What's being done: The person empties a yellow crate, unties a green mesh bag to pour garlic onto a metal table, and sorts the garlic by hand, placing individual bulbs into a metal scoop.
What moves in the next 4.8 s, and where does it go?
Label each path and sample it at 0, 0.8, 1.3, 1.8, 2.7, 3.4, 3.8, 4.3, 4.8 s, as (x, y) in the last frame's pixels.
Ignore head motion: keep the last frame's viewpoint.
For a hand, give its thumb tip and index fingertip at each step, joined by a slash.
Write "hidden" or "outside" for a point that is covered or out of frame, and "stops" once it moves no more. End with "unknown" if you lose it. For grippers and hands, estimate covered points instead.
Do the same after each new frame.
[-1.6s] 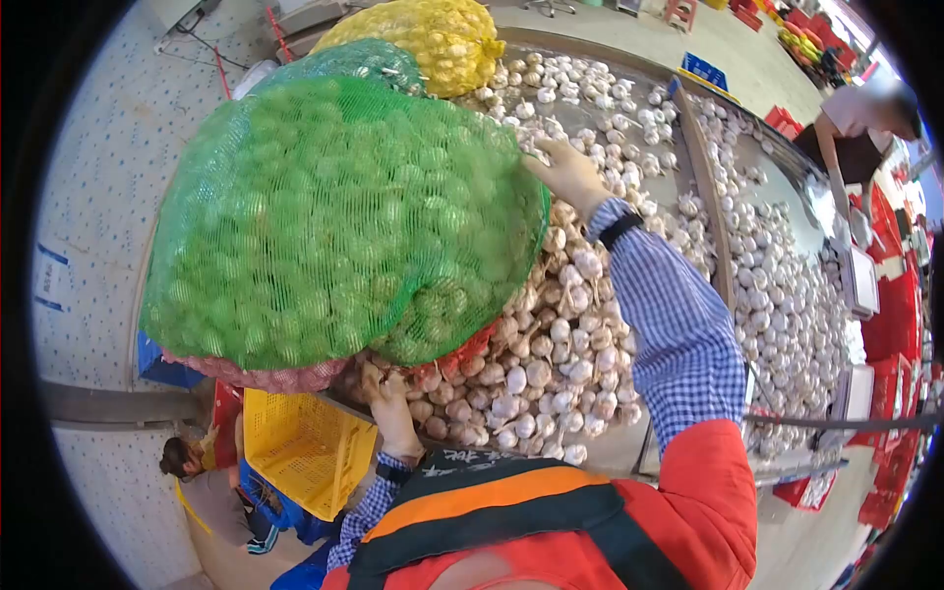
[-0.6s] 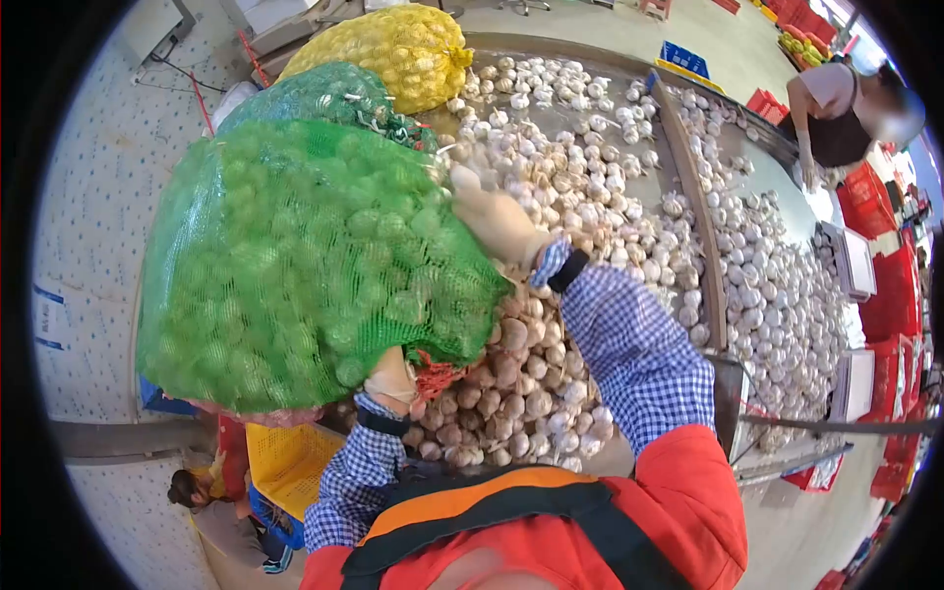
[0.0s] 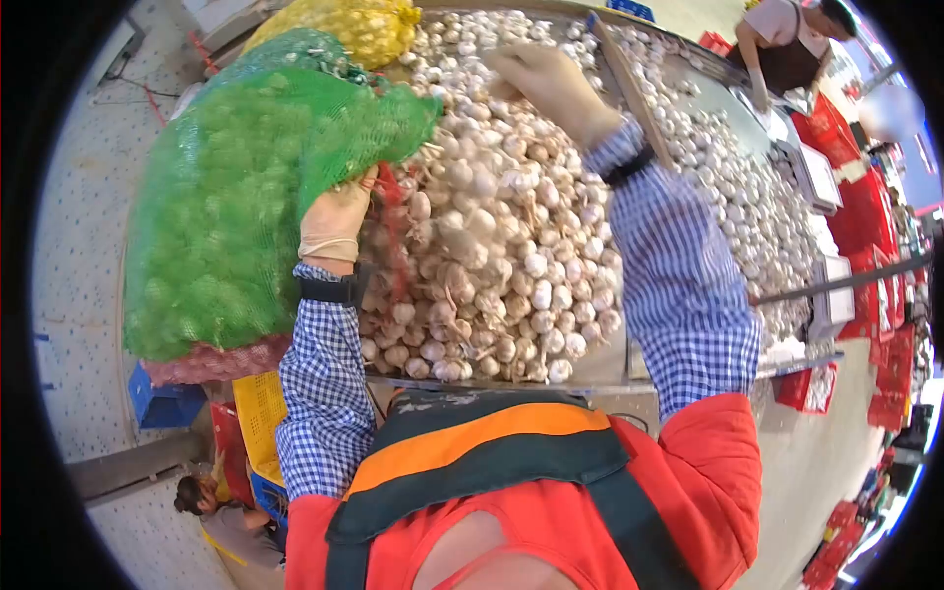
green mesh bag of garlic: (243, 206) (388, 226) stops
metal scoop: (688, 298) (688, 298) (688, 298) (695, 311) (718, 323) (725, 299) stops
pair of garlic bulbs: hidden hidden hidden hidden hidden (607, 284) (606, 295) (647, 262) (698, 211)
pair of garlic bulbs: hidden hidden hidden hidden hidden (622, 270) (660, 289) (662, 288) (701, 220)
left hand: (366, 183)/(358, 162) (607, 345)/(600, 289) (686, 379)/(683, 387) (580, 446)/(570, 438) (640, 319)/(637, 312) (617, 290)/(611, 290) (590, 271)/(616, 272) (656, 263)/(641, 255) (591, 304)/(580, 291)
right hand: (500, 66)/(495, 71) (723, 364)/(708, 359) (751, 357)/(741, 351) (752, 300)/(754, 284) (713, 278)/(709, 263) (632, 275)/(618, 256) (667, 267)/(648, 273) (671, 264)/(651, 261) (698, 205)/(683, 203)

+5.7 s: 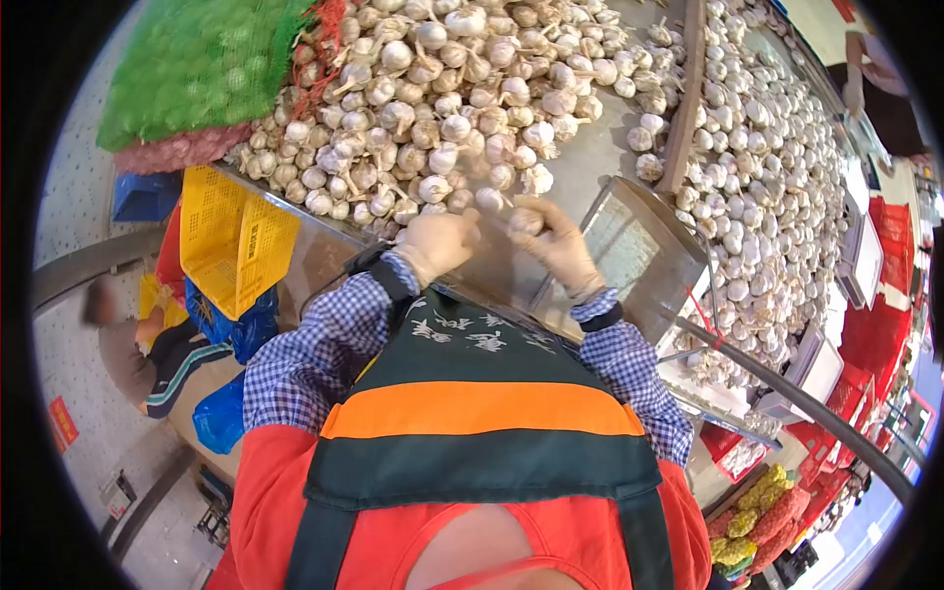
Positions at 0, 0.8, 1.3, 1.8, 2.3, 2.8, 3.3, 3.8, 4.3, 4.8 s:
garlic bulb: (525, 223) (626, 181) hidden hidden hidden hidden hidden hidden hidden hidden
pair of garlic bulbs: hidden hidden (407, 195) (437, 214) (463, 211) (475, 207) (490, 204) (502, 201) (541, 179) (762, 158)
pair of garlic bulbs: hidden hidden hidden (491, 217) (525, 235) (546, 234) (573, 232) (572, 234) (555, 230) (768, 171)
left hand: (471, 246)/(470, 223) (494, 205)/(473, 162) (401, 176)/(411, 177) (442, 230)/(430, 204) (466, 216)/(472, 185) (480, 178)/(503, 174) (506, 171)/(520, 172) (511, 160)/(522, 166) (548, 195)/(540, 171) (485, 151)/(483, 136)
right hand: (516, 233)/(520, 201) (652, 170)/(634, 166) (488, 216)/(491, 200) (483, 227)/(497, 197) (505, 252)/(515, 212) (558, 211)/(533, 196) (592, 209)/(570, 185) (596, 207)/(563, 204) (597, 204)/(551, 191) (778, 162)/(762, 156)

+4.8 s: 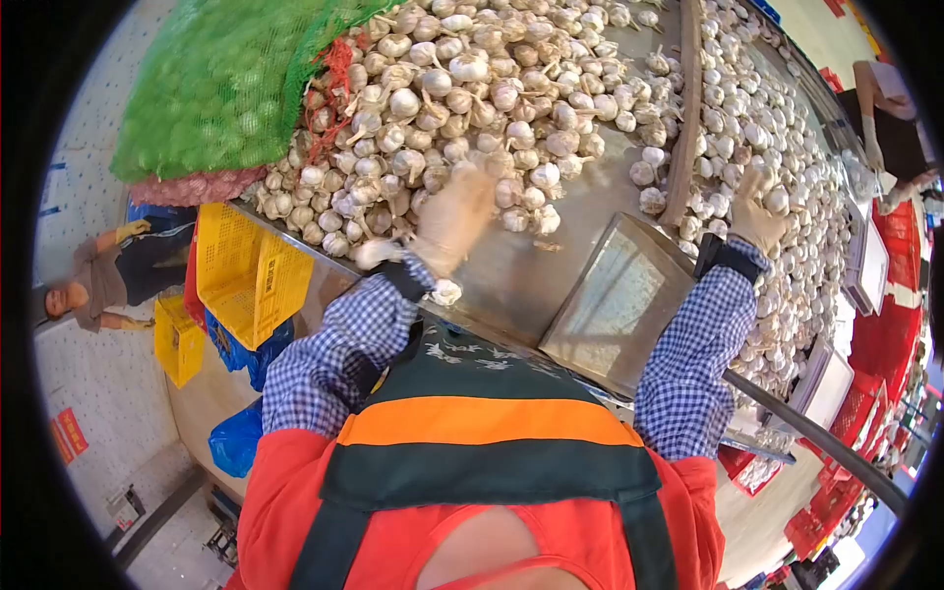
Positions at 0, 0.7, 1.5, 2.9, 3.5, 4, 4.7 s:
garlic bulb: hidden (432, 225) (580, 326) hidden hidden hidden hidden
garlic bulb: hidden (528, 242) (556, 231) (582, 253) (607, 298) hidden hidden
garlic bulb: hidden hidden hidden (515, 223) (531, 230) (684, 213) hidden
left hand: (493, 199)/(491, 183) (451, 226)/(456, 207) (581, 329)/(580, 317) (516, 212)/(531, 205) (541, 236)/(550, 215) (520, 215)/(517, 195) (446, 186)/(443, 180)
right hand: (776, 186)/(761, 180) (518, 239)/(520, 246) (549, 258)/(548, 201) (601, 247)/(565, 232) (598, 279)/(600, 281) (695, 208)/(676, 200) (540, 232)/(544, 232)

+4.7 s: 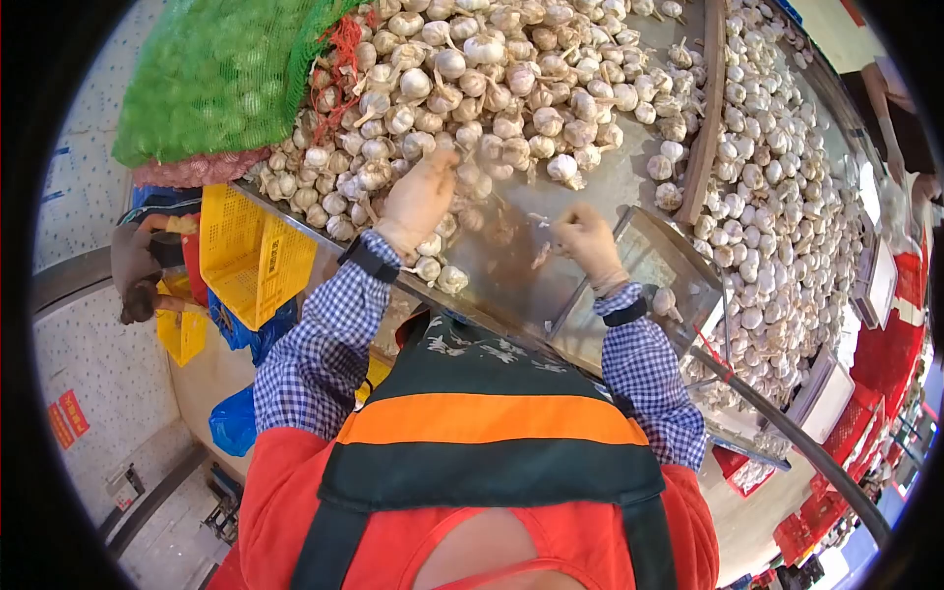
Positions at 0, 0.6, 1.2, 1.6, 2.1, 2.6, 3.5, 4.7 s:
garlic bulb: (563, 236) (589, 247) hidden hidden hidden hidden hidden hidden
garlic bulb: hidden (482, 185) (514, 203) (644, 222) hidden hidden hidden hidden
garlic bulb: hidden hidden hidden hidden hidden (497, 166) (471, 183) (564, 226)
left hand: (457, 172)/(454, 165) (467, 191)/(471, 176) (524, 202)/(523, 187) (545, 201)/(541, 178) (499, 177)/(503, 162) (502, 177)/(500, 148) (484, 187)/(479, 190) (564, 248)/(571, 202)
right hand: (553, 224)/(557, 224) (616, 210)/(591, 210) (531, 209)/(523, 189) (676, 194)/(668, 189) (599, 150)/(599, 132) (588, 187)/(603, 160) (547, 189)/(554, 167) (595, 253)/(580, 235)

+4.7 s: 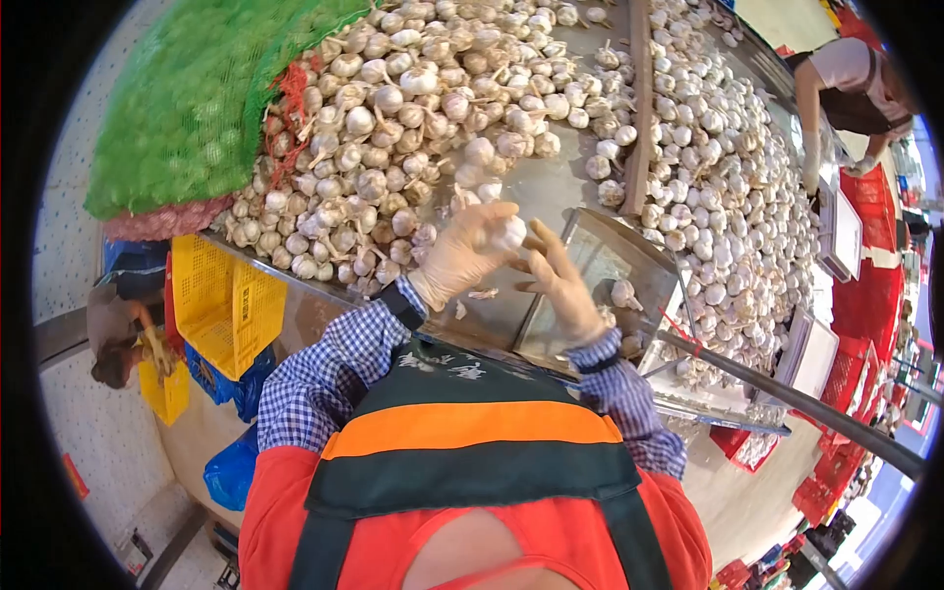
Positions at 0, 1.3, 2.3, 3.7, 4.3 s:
garlic bulb: hidden hidden (606, 284) (626, 370) hidden
left hand: (510, 254)/(511, 210) (455, 194)/(456, 192) (550, 284)/(557, 256) (649, 339)/(645, 321) (507, 289)/(500, 266)
right hand: (539, 253)/(524, 240) (544, 185)/(556, 175) (608, 285)/(595, 268) (622, 387)/(636, 353) (746, 351)/(741, 349)

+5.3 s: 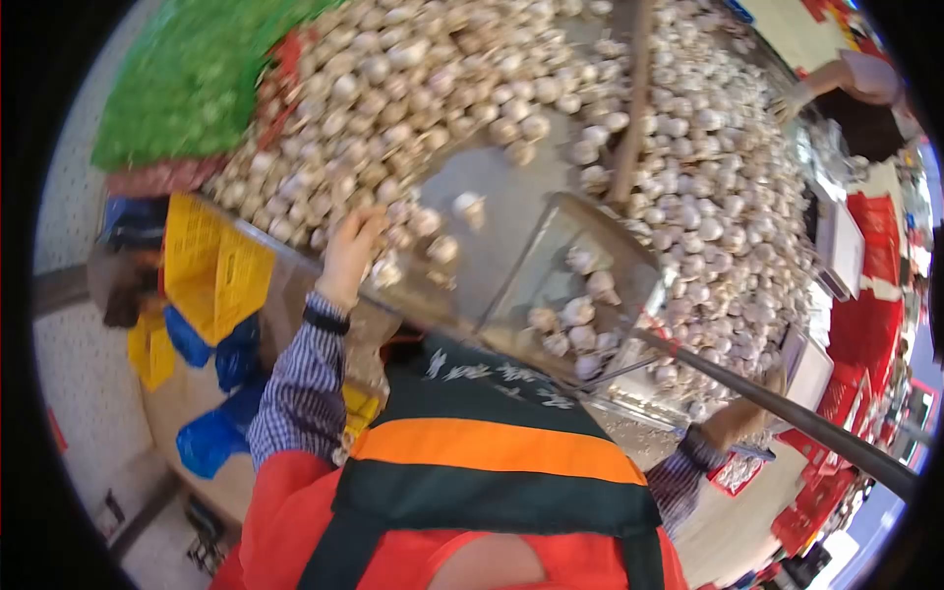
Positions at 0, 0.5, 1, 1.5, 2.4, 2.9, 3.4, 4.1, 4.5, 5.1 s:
garlic bulb: (425, 221) (415, 223) (397, 213) (366, 224) (414, 205) (482, 189) hidden hidden hidden hidden
pair of garlic bulbs: hidden hidden hidden hidden hidden hidden hidden hidden (377, 240) (331, 241)
garlic bulb: hidden hidden hidden hidden hidden hidden hidden hidden (446, 257) (428, 248)
left hand: (376, 223)/(382, 217) (413, 227)/(417, 211) (392, 195)/(423, 201) (357, 197)/(383, 201) (419, 226)/(426, 196) (378, 216)/(382, 182) (380, 226)/(375, 213) (347, 221)/(352, 218) (373, 247)/(375, 231) (321, 210)/(342, 216)
right hand: (755, 378)/(771, 365) (452, 221)/(451, 198) (476, 200)/(449, 200) (508, 153)/(519, 140) (619, 160)/(601, 154) (516, 165)/(494, 157) (393, 197)/(389, 177) (400, 257)/(398, 242) (657, 136)/(621, 128) (412, 252)/(404, 248)

